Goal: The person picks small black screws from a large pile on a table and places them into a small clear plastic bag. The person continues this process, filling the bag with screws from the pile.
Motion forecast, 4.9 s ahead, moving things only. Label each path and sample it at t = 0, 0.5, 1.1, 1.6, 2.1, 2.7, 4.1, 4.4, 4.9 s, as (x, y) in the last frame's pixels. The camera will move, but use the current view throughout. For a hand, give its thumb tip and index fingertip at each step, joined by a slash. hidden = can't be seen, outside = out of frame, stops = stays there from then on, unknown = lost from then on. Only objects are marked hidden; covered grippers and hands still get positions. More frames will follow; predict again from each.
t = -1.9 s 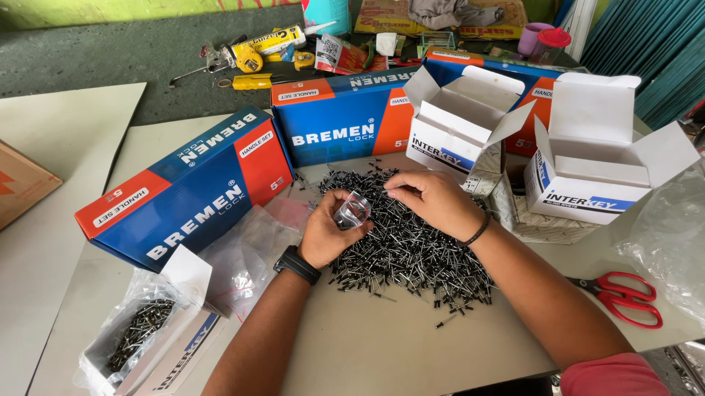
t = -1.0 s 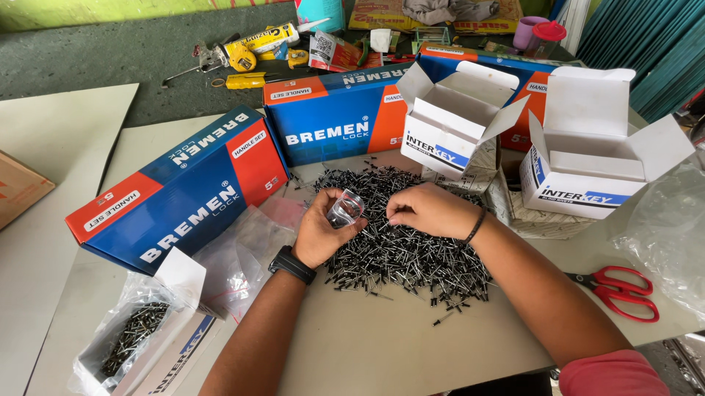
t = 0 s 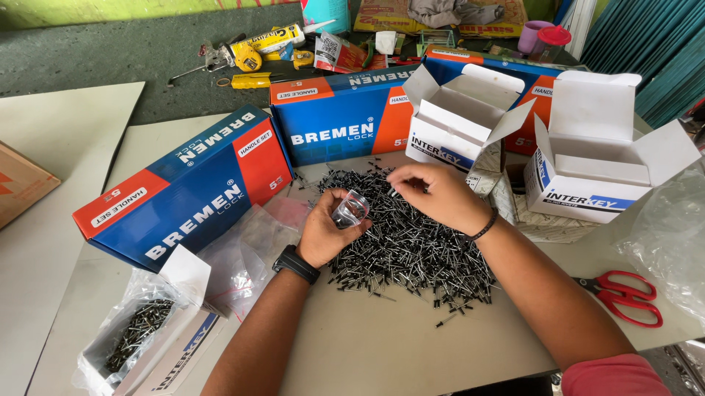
right hand: (400, 185)/(389, 180) (400, 175)/(389, 167) (403, 215)/(404, 213) (394, 229)/(391, 223) (394, 210)/(395, 212) (386, 179)/(385, 175) (420, 208)/(412, 205) (398, 190)/(395, 184) (389, 232)/(391, 219)

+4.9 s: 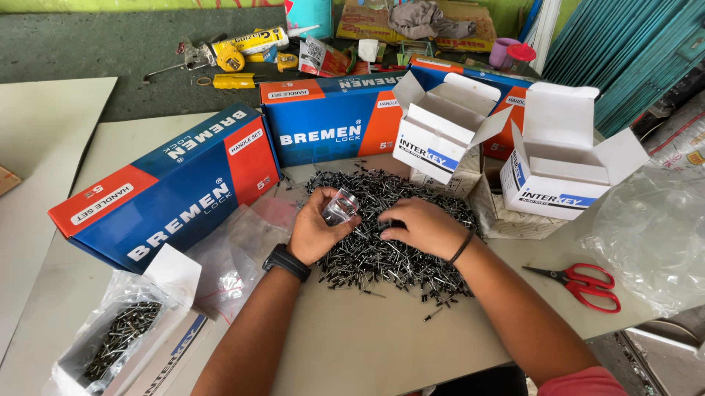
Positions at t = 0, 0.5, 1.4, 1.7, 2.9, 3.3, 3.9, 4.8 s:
right hand: (379, 229)/(379, 218) (383, 209)/(378, 206) (372, 210)/(367, 202) (379, 224)/(377, 224) (383, 228)/(384, 228) (384, 210)/(380, 208) (386, 210)/(376, 200) (392, 183)/(392, 174)

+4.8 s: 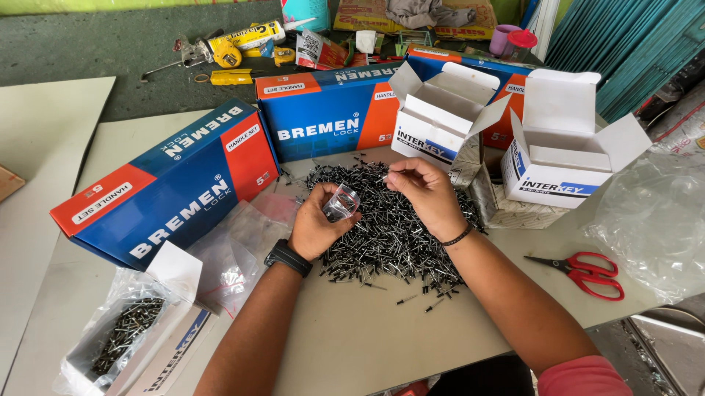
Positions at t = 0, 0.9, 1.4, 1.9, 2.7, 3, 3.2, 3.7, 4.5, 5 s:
small black screw: hidden hidden hidden hidden (398, 202) (393, 173) (358, 194) hidden hidden hidden
right hand: (391, 176)/(391, 167) (404, 194)/(401, 193) (390, 196)/(388, 189) (377, 198)/(370, 194) (401, 200)/(396, 197) (404, 172)/(404, 165) (361, 200)/(361, 187) (382, 237)/(381, 226) (388, 204)/(385, 208) (394, 211)/(384, 207)

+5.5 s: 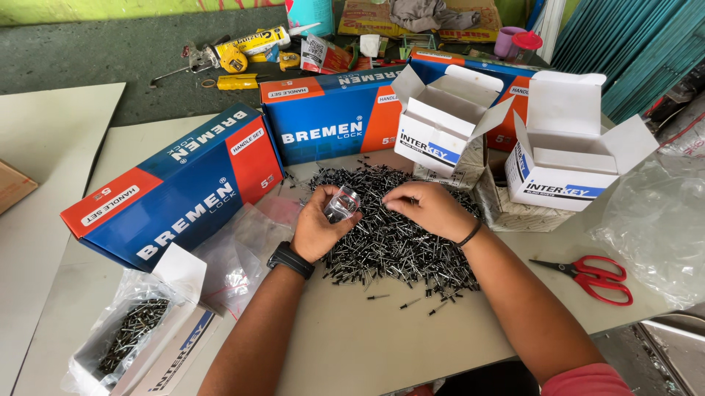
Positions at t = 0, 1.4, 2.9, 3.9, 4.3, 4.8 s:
right hand: (388, 201)/(383, 199) (422, 163)/(419, 154) (426, 163)/(426, 155) (396, 185)/(389, 182) (377, 190)/(367, 181) (388, 216)/(386, 216)

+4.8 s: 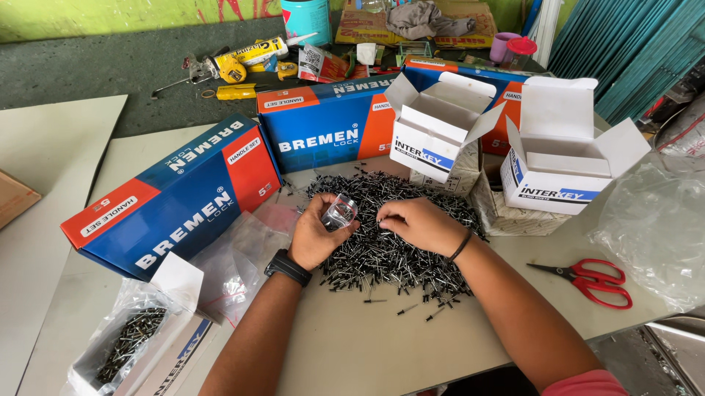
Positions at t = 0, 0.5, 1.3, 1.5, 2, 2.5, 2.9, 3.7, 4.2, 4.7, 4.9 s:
right hand: (383, 222)/(381, 222) (380, 186)/(372, 180) (384, 212)/(382, 212) (396, 182)/(393, 174) (378, 197)/(370, 190) (378, 230)/(380, 232) (392, 186)/(386, 181) (368, 248)/(371, 249) (383, 210)/(377, 208) (366, 205)/(351, 188) (374, 244)/(372, 226)

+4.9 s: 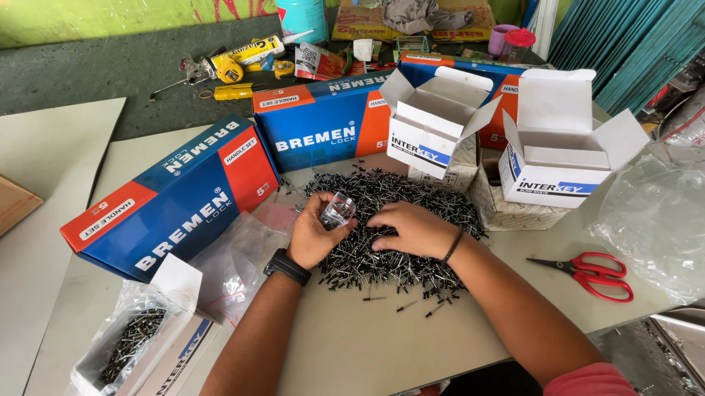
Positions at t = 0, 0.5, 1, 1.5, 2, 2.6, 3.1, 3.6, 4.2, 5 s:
left hand: (355, 224)/(338, 202) (355, 224)/(337, 203) (355, 225)/(337, 203) (355, 225)/(338, 203) (361, 227)/(342, 204) (358, 226)/(340, 204) (358, 226)/(341, 204) (360, 226)/(341, 204) (360, 226)/(341, 204) (355, 221)/(323, 184)
right hand: (372, 242)/(370, 225) (374, 214)/(374, 216) (371, 233)/(368, 228) (377, 212)/(372, 210) (362, 208)/(360, 196) (380, 214)/(380, 211) (386, 212)/(375, 203) (388, 223)/(389, 219) (387, 208)/(383, 198) (375, 199)/(369, 192)

